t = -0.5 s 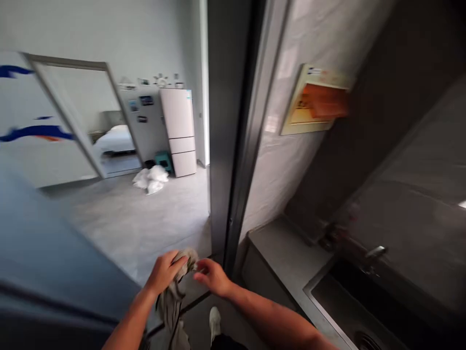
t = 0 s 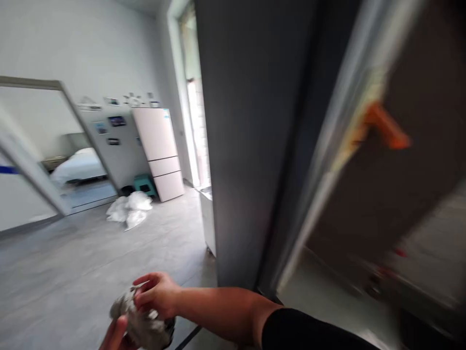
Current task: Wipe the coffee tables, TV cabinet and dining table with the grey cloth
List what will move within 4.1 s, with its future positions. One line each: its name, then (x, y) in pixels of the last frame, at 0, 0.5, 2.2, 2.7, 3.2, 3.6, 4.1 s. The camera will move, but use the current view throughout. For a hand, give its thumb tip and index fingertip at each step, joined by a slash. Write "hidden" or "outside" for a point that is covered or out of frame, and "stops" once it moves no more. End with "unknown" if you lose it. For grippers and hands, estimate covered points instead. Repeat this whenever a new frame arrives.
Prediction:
grey cloth: (142, 321) (119, 232) outside outside outside hidden hidden
right hand: (133, 305)/(136, 282) (123, 215)/(124, 226) outside outside outside outside unknown

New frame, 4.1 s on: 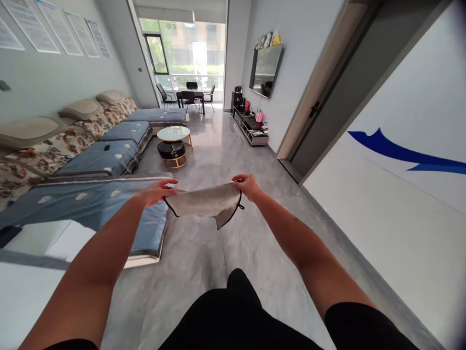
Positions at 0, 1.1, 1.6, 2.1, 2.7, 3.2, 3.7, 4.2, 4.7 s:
grey cloth: (206, 203) (184, 144) (173, 124) (154, 117) (146, 114) (154, 107) (161, 123) (156, 120) (153, 116)
left hand: (177, 193)/(177, 184) (169, 138)/(171, 138) (162, 120)/(160, 124) (144, 113)/(143, 117) (137, 111)/(137, 114) (147, 105)/(148, 107) (156, 120)/(156, 121) (156, 118)/(157, 119) (157, 110)/(159, 110)
right hand: (230, 183)/(231, 180) (196, 139)/(196, 139) (182, 122)/(182, 123) (162, 114)/(163, 115) (156, 114)/(156, 116) (160, 109)/(161, 110) (158, 124)/(158, 125) (155, 121)/(156, 122) (153, 112)/(155, 112)

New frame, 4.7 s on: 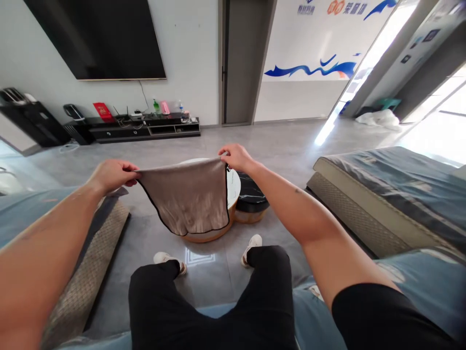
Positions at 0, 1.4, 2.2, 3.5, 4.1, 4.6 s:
grey cloth: (188, 197) (198, 203) (200, 202) (206, 203) (201, 203) (215, 204)
left hand: (145, 172)/(140, 171) (173, 218)/(171, 220) (180, 216)/(182, 218) (196, 211)/(198, 209) (213, 217)/(211, 201) unknown
right hand: (222, 157)/(219, 155) (227, 204)/(226, 205) (223, 209)/(221, 211) (225, 205)/(229, 208) (218, 204)/(221, 205) (204, 180)/(205, 180)

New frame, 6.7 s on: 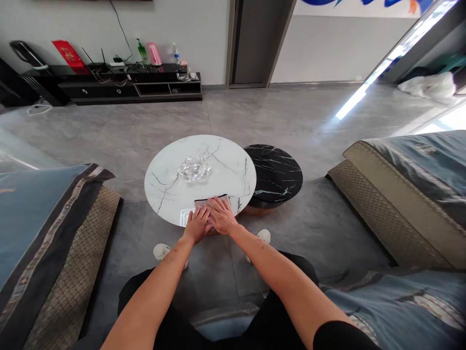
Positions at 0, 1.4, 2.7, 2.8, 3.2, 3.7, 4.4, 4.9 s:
grey cloth: (213, 210) (211, 202) (238, 194) (239, 193) (243, 194) (232, 202) (239, 191) (231, 188)
left hand: (208, 225)/(209, 211) (212, 260)/(218, 252) (194, 221)/(196, 228) unknown
right hand: (210, 220)/(206, 206) (197, 208)/(203, 195) (227, 189)/(230, 180) (230, 189)/(234, 181) (235, 188)/(242, 181) (218, 198)/(223, 189) (230, 188)/(236, 180) (224, 191)/(223, 182)

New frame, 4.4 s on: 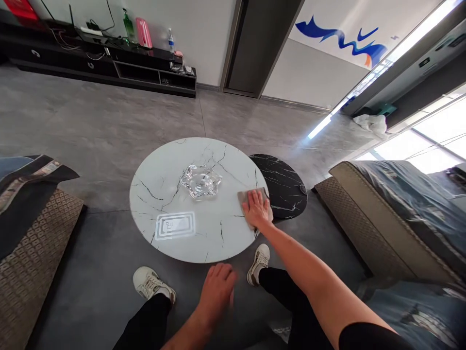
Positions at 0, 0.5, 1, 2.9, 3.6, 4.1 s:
grey cloth: (255, 208) (245, 204) (236, 168) (253, 166) (240, 191) (229, 152)
left hand: (231, 284)/(238, 276) (230, 276)/(235, 254) (229, 262)/(236, 251) (232, 252)/(234, 253) (230, 255)/(234, 253) (231, 259)/(234, 257)
right hand: (245, 204)/(250, 194) (237, 207)/(235, 195) (226, 161)/(227, 153) (246, 160)/(251, 156) (230, 191)/(230, 181) (220, 151)/(221, 145)

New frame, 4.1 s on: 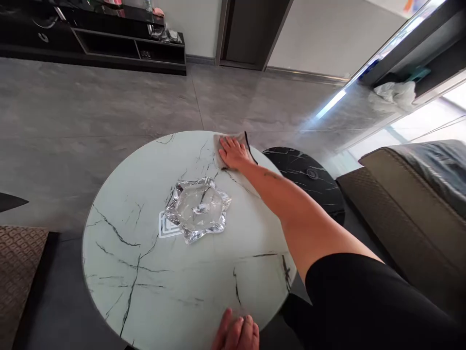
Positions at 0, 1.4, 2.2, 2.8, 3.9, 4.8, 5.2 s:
grey cloth: (234, 151) (256, 229) (242, 193) (259, 231) (261, 271) (195, 280) (198, 283)
left hand: (251, 327)/(255, 324) (246, 336)/(256, 327) (245, 339)/(258, 328) (247, 340)/(258, 332) (245, 339)/(251, 344) (231, 346)/(238, 333) (230, 345)/(234, 333)
right hand: (221, 150)/(222, 140) (238, 233)/(237, 212) (227, 196)/(228, 179) (242, 239)/(238, 215) (247, 271)/(246, 243) (163, 302)/(166, 265) (178, 235)/(162, 227)

